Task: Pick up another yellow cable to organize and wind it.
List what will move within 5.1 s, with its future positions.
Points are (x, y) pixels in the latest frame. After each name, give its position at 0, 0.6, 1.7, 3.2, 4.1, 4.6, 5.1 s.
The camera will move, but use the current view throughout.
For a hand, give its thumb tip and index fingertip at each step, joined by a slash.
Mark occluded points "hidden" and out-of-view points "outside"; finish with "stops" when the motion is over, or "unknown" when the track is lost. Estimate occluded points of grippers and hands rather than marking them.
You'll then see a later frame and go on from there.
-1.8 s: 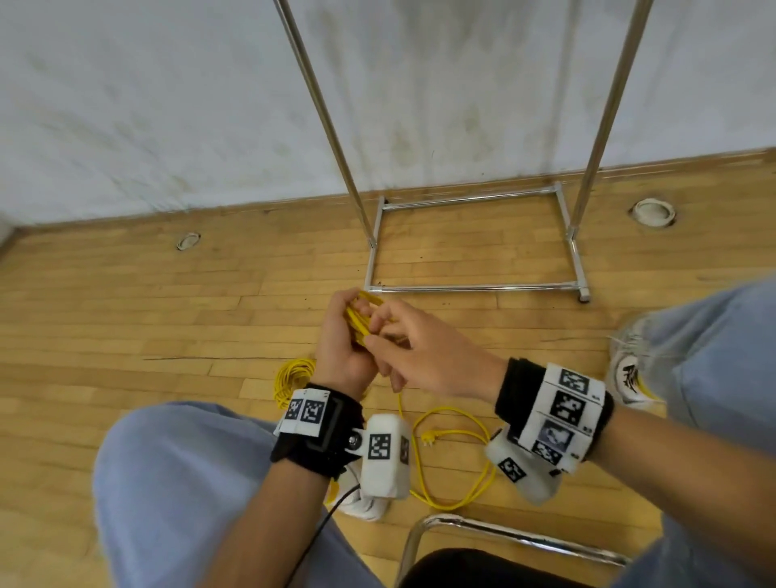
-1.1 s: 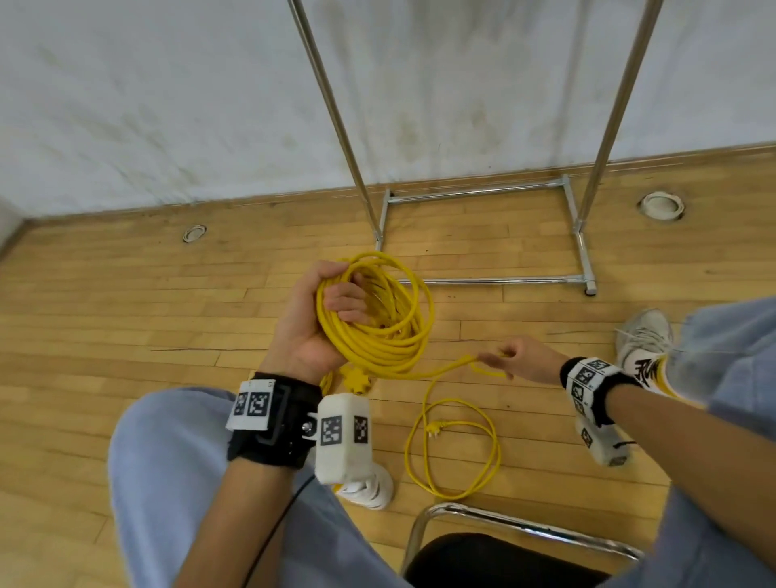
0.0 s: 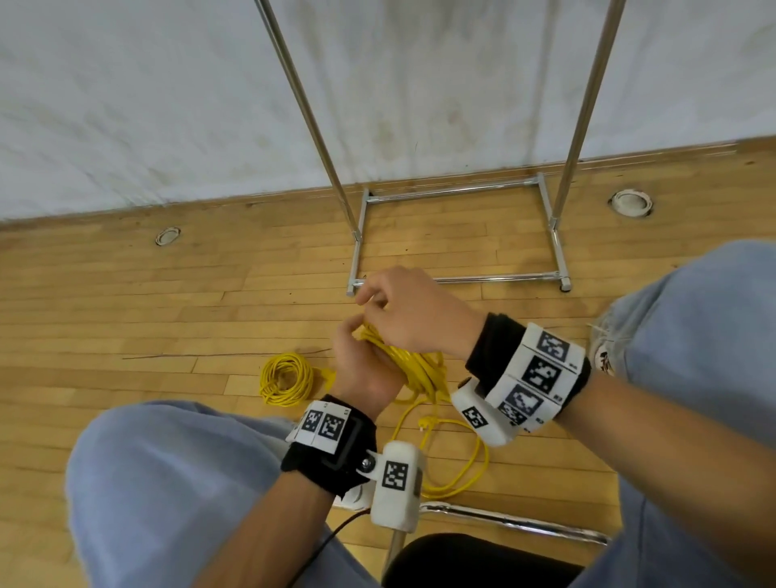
yellow extension cord: (415, 366) (342, 311) (390, 357) (361, 315) (437, 405) (400, 356) (370, 319)
left hand: (376, 311)/(399, 300) (317, 262)/(319, 277) (395, 319)/(378, 326) (326, 267)/(321, 283) (460, 375)/(452, 375) (376, 304)/(403, 301) (353, 272)/(352, 289)
right hand: (366, 300)/(356, 296) (362, 331)/(387, 350) (431, 259)/(433, 284) (429, 354)/(462, 382) (394, 289)/(417, 311) (372, 303)/(387, 311) (396, 332)/(406, 358)

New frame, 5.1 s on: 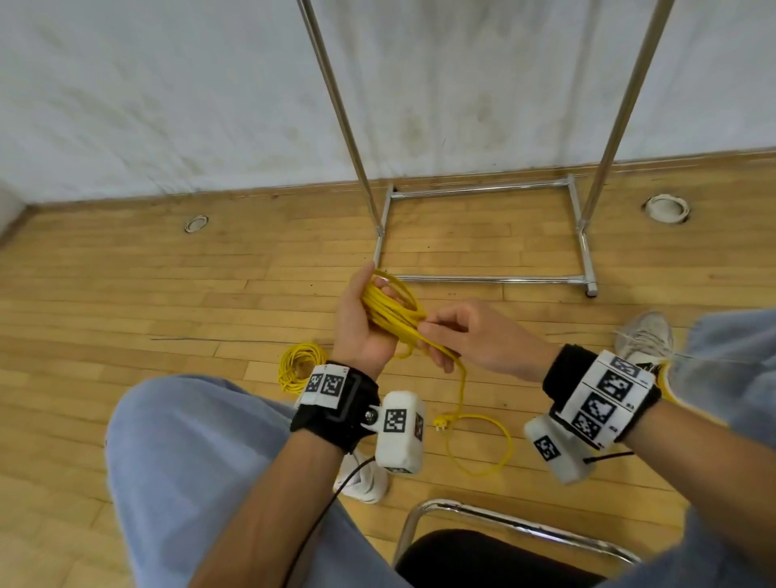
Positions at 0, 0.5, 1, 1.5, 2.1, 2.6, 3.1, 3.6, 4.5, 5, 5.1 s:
yellow extension cord: (395, 312) (395, 312) (444, 386) (436, 356) (387, 295) (380, 289) (415, 335) (405, 339) (400, 323) (403, 323) (406, 329)
left hand: (381, 264)/(379, 281) (379, 275)/(383, 276) (477, 363)/(471, 365) (435, 306)/(442, 319) (364, 254)/(364, 269) (341, 250)/(355, 256) (404, 296)/(414, 297) (399, 304)/(391, 307) (370, 280)/(365, 288) (389, 271)/(387, 285) (392, 271)/(391, 288)
right hand: (421, 326)/(429, 352) (481, 321)/(507, 354) (451, 289)/(466, 317) (415, 286)/(432, 303) (400, 325)/(405, 360) (477, 341)/(512, 378) (493, 304)/(515, 336) (478, 274)/(461, 289) (430, 277)/(437, 294) (420, 348)/(409, 319) (418, 354)/(409, 330)

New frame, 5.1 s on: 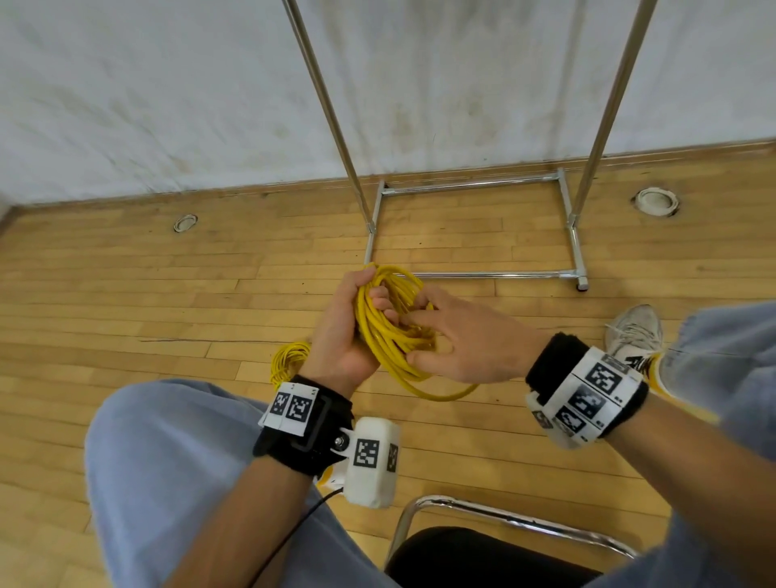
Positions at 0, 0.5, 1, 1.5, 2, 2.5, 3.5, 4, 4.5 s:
yellow extension cord: (393, 327) (410, 320) (454, 323) (453, 295) (462, 311) (470, 300) (517, 277) (487, 274) (464, 293)
left hand: (377, 269)/(376, 287) (382, 271)/(415, 278) (438, 330)/(431, 318) (367, 268)/(378, 271) (383, 270)/(403, 281) (377, 264)/(389, 264) (477, 346)/(480, 342) (451, 306)/(433, 272) (461, 327)/(441, 314)
right hand: (404, 353)/(396, 329) (407, 347)/(441, 349) (443, 313)/(455, 321) (450, 290)/(439, 292) (451, 284)/(438, 286) (442, 313)/(453, 303) (495, 274)/(499, 275) (472, 265)/(477, 260) (444, 289)/(445, 289)

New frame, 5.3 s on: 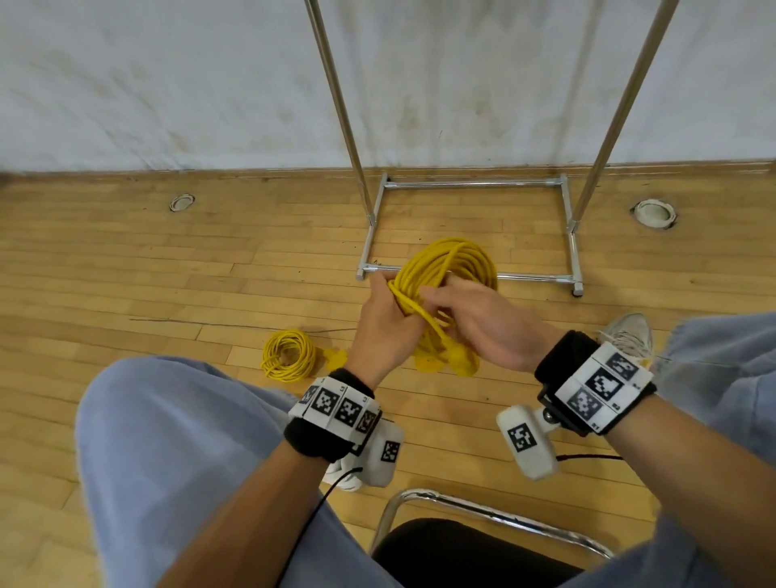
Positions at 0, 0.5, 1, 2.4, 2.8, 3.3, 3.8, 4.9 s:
yellow extension cord: (441, 289) (404, 308) (417, 304) (424, 307) (437, 321) (445, 315) (390, 257) (351, 269)
left hand: (433, 299)/(406, 283) (414, 291)/(385, 281) (412, 288)/(394, 275) (413, 291)/(402, 282) (439, 305)/(424, 284) (429, 299)/(409, 280) (361, 250)/(362, 249) (333, 259)/(315, 247)
right hand: (419, 289)/(401, 286) (413, 303)/(411, 303) (434, 275)/(433, 285) (421, 296)/(452, 232) (427, 304)/(438, 274) (446, 304)/(444, 280) (449, 291)/(420, 327) (448, 272)/(411, 243)

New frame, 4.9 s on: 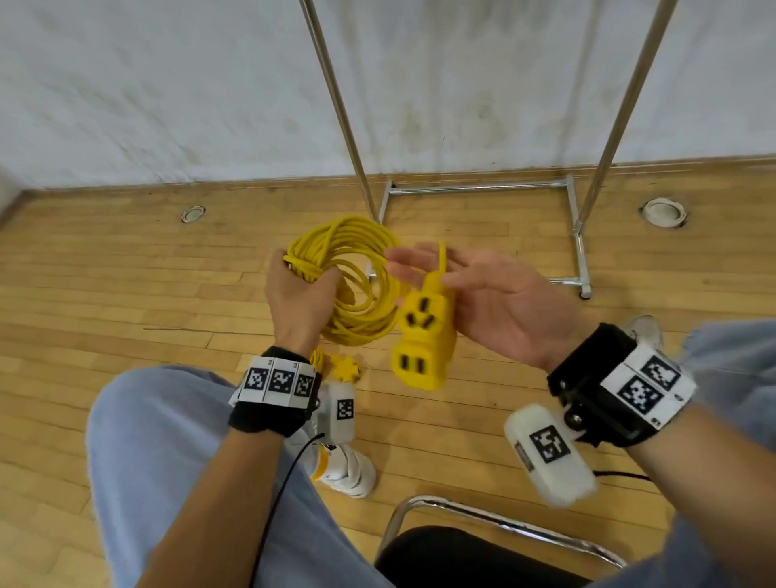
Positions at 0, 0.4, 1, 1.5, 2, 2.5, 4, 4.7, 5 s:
yellow extension cord: (349, 279) (419, 307) (406, 289) (423, 301) (417, 296) (447, 298) (450, 312) (441, 298) (442, 304)
left hand: (333, 268)/(315, 257) (406, 302)/(387, 286) (395, 298)/(376, 273) (413, 301)/(386, 273) (402, 285)/(392, 284) (444, 295)/(432, 278) (436, 301)/(445, 298) (425, 312)/(436, 296) (433, 303)/(438, 296)
right hand: (441, 281)/(406, 252) (459, 247)/(497, 206) (426, 284)/(451, 259) (425, 311)/(454, 278) (424, 322)/(451, 265) (439, 308)/(478, 253) (457, 325)/(441, 255) (460, 284)/(452, 282) (456, 281)/(451, 286)

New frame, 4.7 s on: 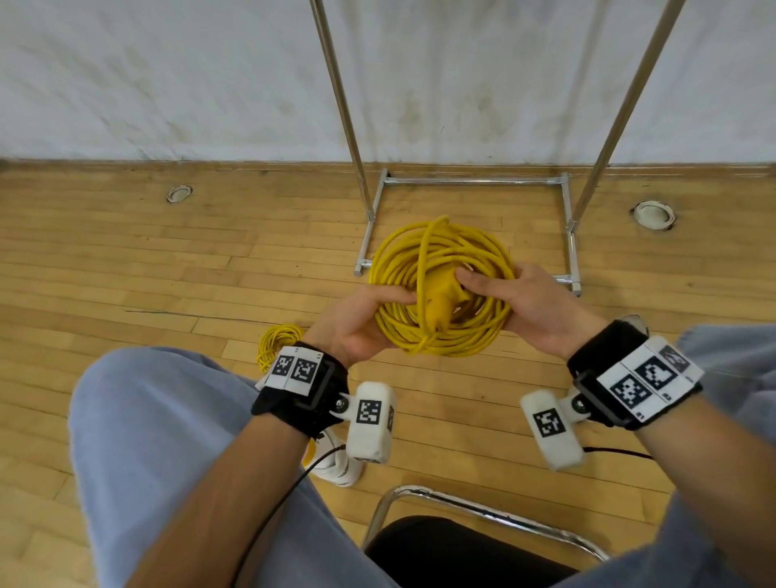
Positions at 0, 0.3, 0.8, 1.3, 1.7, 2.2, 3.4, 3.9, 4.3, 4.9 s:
yellow extension cord: (440, 289) (441, 294) (448, 311) (448, 317) (443, 319) (443, 316) (449, 319) (452, 321) (464, 315) (450, 303)
left hand: (425, 302)/(434, 287) (433, 293)/(436, 286) (432, 304)/(434, 300) (437, 302)/(436, 301) (435, 311)/(426, 300) (429, 305)/(430, 292) (438, 313)/(434, 297) (433, 328)/(432, 301) (460, 332)/(450, 289) (425, 301)/(427, 282)
right hand: (461, 275)/(452, 273) (458, 271)/(451, 277) (456, 288)/(441, 287) (456, 295)/(446, 299) (449, 303)/(435, 302) (454, 300)/(440, 297) (456, 310)/(449, 302) (459, 314)/(450, 301) (463, 295)/(473, 286) (473, 290)/(459, 283)

